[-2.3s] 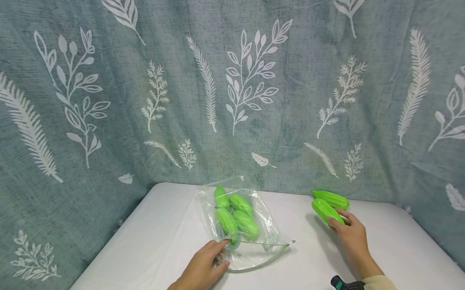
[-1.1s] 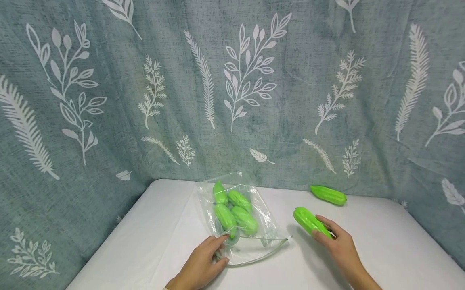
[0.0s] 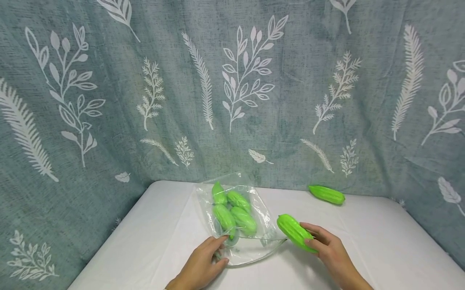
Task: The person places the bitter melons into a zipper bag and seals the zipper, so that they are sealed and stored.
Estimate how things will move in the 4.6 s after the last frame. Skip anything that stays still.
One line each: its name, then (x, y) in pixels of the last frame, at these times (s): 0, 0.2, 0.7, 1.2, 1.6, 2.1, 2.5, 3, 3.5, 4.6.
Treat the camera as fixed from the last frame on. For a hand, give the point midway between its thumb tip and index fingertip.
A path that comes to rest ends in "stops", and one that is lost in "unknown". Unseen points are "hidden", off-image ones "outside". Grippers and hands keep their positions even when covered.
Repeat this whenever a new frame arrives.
green bitter melon: (297, 234) (291, 242) (278, 252) (272, 260) (271, 262) (270, 259) (270, 257) (269, 255) (263, 252) (261, 246)
right hand: (304, 226) (299, 233) (289, 245) (281, 252) (280, 254) (278, 251) (276, 250) (274, 250) (266, 248) (269, 247)

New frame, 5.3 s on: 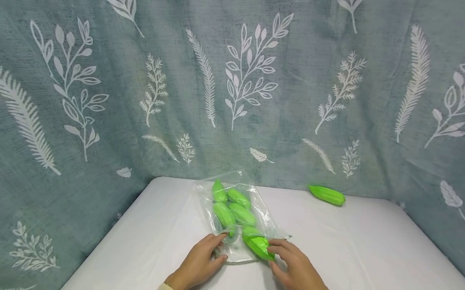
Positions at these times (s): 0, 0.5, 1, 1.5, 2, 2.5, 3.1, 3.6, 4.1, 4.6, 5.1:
green bitter melon: (258, 243) (257, 243) (254, 241) (250, 236) (248, 234) (247, 232) (248, 233) (248, 231) (247, 226) (247, 222) (247, 219)
right hand: (271, 252) (269, 261) (264, 261) (259, 258) (253, 257) (251, 256) (255, 266) (255, 267) (253, 262) (252, 258) (253, 256)

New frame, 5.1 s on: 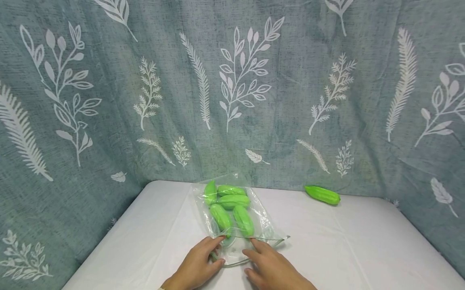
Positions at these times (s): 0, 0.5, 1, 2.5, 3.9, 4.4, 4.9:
right hand: (249, 257) (250, 255) (274, 237) (322, 219) (339, 204) (344, 200) (340, 196)

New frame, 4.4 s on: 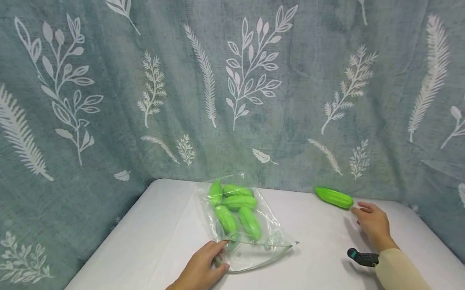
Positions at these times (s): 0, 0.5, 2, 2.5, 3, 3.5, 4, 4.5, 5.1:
right hand: (358, 204) (354, 200) (343, 194) (343, 197) (345, 199) (347, 198) (348, 200) (348, 200) (344, 202)

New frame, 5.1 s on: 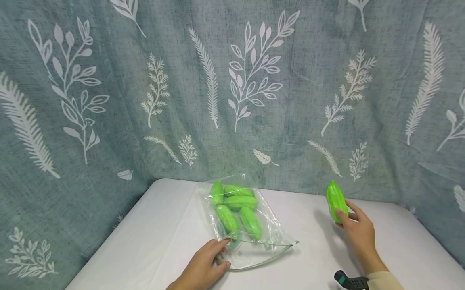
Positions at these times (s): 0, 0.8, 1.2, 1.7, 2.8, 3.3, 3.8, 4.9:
green bitter melon: (337, 203) (328, 206) (320, 212) (311, 221) (294, 234) (287, 238) (280, 246) (268, 270)
right hand: (343, 202) (335, 203) (328, 207) (317, 215) (297, 236) (294, 242) (289, 249) (277, 265)

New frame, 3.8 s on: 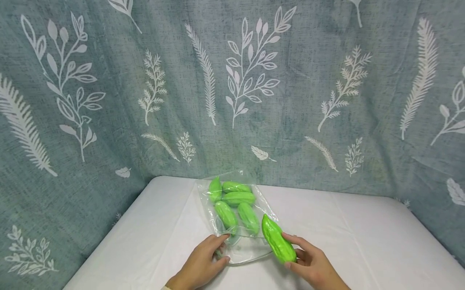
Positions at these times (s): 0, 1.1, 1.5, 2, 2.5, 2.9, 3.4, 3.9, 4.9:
green bitter melon: (278, 240) (267, 264) (267, 263) (268, 257) (266, 253) (265, 249) (265, 247) (264, 248) (258, 244)
right hand: (286, 243) (275, 259) (275, 255) (276, 249) (273, 249) (272, 249) (275, 249) (276, 257) (268, 264)

